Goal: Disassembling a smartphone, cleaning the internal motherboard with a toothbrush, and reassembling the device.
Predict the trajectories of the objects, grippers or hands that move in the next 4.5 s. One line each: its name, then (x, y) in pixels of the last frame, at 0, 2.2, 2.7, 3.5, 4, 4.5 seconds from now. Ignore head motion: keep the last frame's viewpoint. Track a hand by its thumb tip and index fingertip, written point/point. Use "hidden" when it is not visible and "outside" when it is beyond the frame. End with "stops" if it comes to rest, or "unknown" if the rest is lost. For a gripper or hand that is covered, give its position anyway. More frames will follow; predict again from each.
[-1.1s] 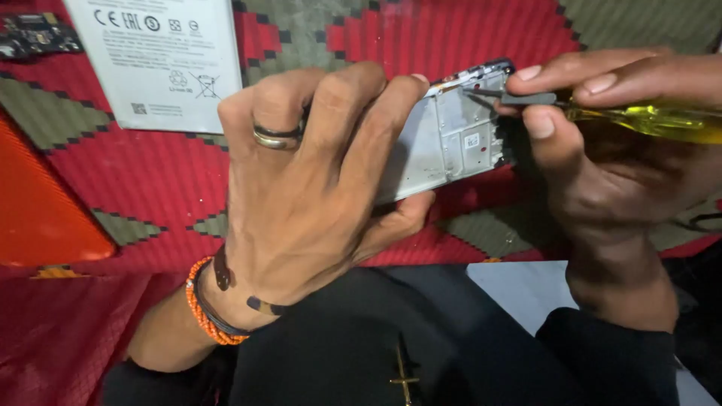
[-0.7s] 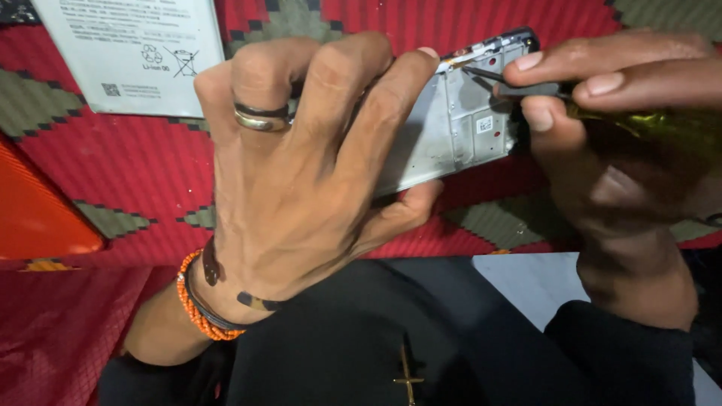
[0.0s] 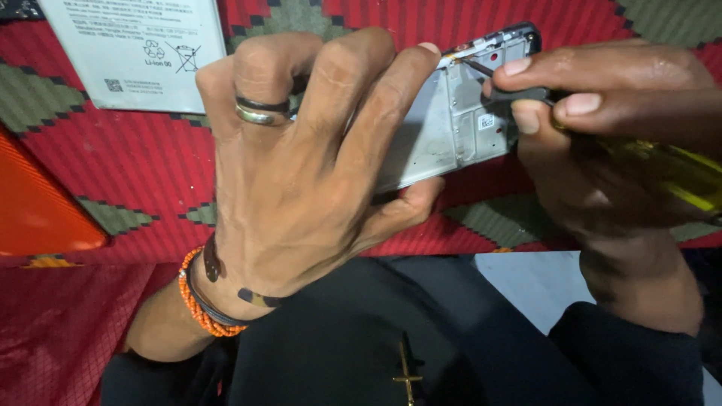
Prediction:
silver phone chassis: (378, 126) (400, 211) (399, 210) (369, 194) (370, 195) (371, 207)
left hand: (448, 160)/(417, 45) (460, 236)/(478, 219) (440, 219)/(464, 225) (433, 253)/(452, 223) (453, 281)/(448, 248) (460, 285)/(434, 270)

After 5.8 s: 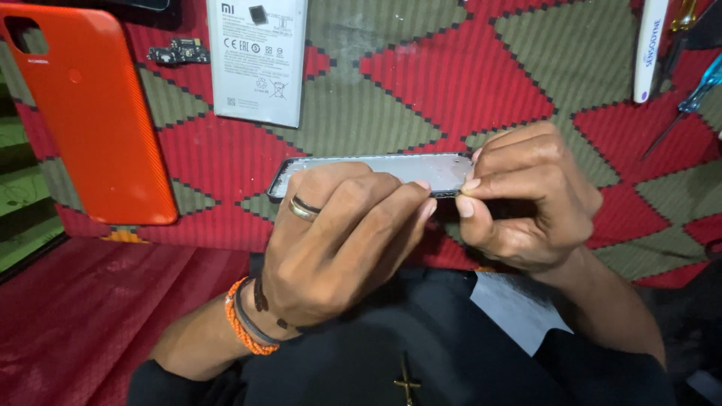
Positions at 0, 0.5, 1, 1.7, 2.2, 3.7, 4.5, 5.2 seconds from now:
left hand: (430, 199)/(417, 190) (413, 203)/(417, 195) (427, 207)/(410, 202) (430, 205)/(411, 201) (431, 207)/(416, 201) (432, 196)/(414, 203) (427, 195)/(405, 202) (425, 190)/(402, 203)
right hand: (460, 193)/(477, 185) (463, 200)/(474, 201) (458, 206)/(474, 201) (462, 210)/(472, 194) (458, 222)/(470, 203) (452, 206)/(466, 190) (448, 210)/(465, 192) (453, 201)/(463, 190)

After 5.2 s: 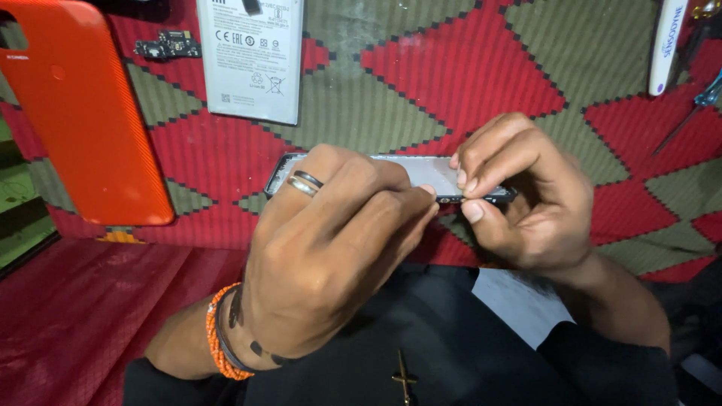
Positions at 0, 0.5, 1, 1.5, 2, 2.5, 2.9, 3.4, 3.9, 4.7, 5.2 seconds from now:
silver phone chassis: (389, 177) (394, 178) (396, 178) (397, 178) (395, 179) (403, 156) (391, 139) (396, 134) (395, 137) (408, 161) (413, 172)
left hand: (436, 192)/(410, 206) (418, 206)/(422, 200) (404, 216)/(412, 202) (405, 216)/(411, 207) (418, 201)/(420, 196) (399, 167)/(423, 148) (389, 155)/(411, 87) (398, 163)/(405, 75) (395, 166)/(406, 80) (426, 186)/(388, 102) (400, 202)/(365, 135)
right hand: (462, 200)/(473, 188) (463, 201)/(479, 191) (468, 197)/(481, 186) (470, 197)/(482, 185) (469, 196)/(483, 184) (479, 143)/(489, 133) (497, 96)/(488, 80) (469, 93)/(465, 86) (448, 101)/(464, 73) (508, 92)/(501, 82) (503, 136)/(495, 103)

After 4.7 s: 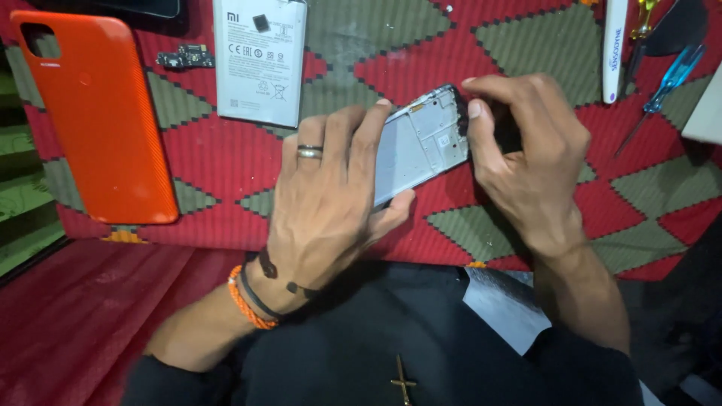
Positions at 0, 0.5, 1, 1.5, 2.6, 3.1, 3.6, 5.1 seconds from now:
silver phone chassis: (395, 156) (399, 163) (407, 161) (408, 171) stops
phone motherboard: hidden hidden hidden hidden hidden hidden (484, 116) (508, 97)
left hand: (412, 181)/(375, 103) (388, 191)/(356, 128) (369, 183)/(367, 124) (355, 183)/(348, 123) unknown
right hand: (479, 95)/(472, 86) (477, 134)/(468, 104) (462, 105)/(470, 93) (478, 98)/(475, 92) (502, 87)/(496, 79) (500, 85)/(492, 79) (517, 102)/(523, 65) (537, 81)/(558, 46)

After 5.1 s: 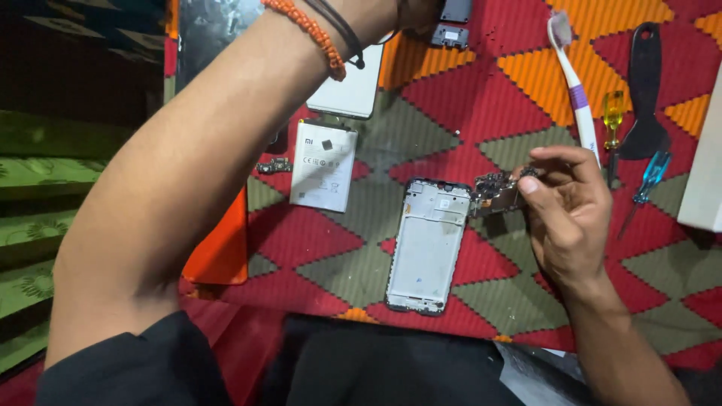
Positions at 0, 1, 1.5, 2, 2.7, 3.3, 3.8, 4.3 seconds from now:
phone motherboard: (504, 192) (502, 192) (503, 191) (504, 200) (456, 172) (433, 135) (439, 130) (337, 99)
white and purple toothbrush: (578, 97) (578, 97) (578, 97) (578, 97) (574, 112) (590, 99) (528, 144) (463, 175)
left hand: (329, 33)/(311, 17) (308, 90)/(290, 63) unknown
right hand: (524, 180)/(538, 156) (524, 176)/(539, 152) (526, 178)/(542, 153) (528, 191)/(545, 169) (581, 120)/(592, 108) (590, 121)/(607, 99) (504, 166)/(512, 153) (452, 200)/(465, 182)

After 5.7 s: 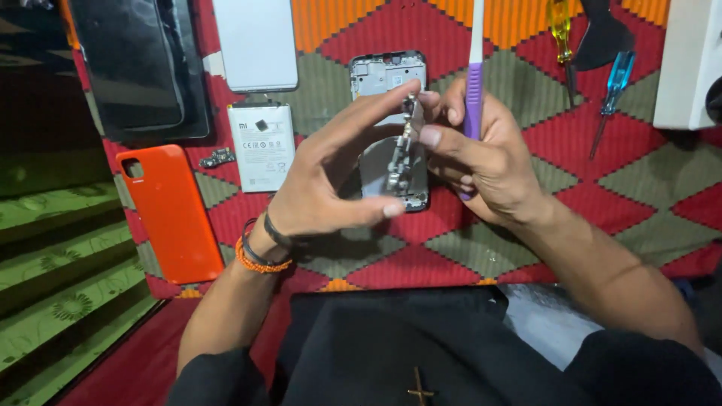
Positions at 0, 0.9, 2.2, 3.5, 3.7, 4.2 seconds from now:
phone motherboard: (404, 144) (314, 117) (310, 113) (333, 111) (339, 115) (345, 119)
white and purple toothbrush: (475, 79) (429, 120) (425, 155) (433, 106) stops
left hand: (404, 201)/(406, 94) (329, 179)/(308, 48) (320, 179)/(307, 45) (340, 174)/(319, 53) (348, 174)/(328, 59) (351, 181)/(334, 68)
right hand: (424, 133)/(452, 121) (429, 138)/(418, 115) (438, 151)/(418, 143) (434, 128)/(433, 105) (440, 135)/(433, 113) (438, 131)/(434, 111)

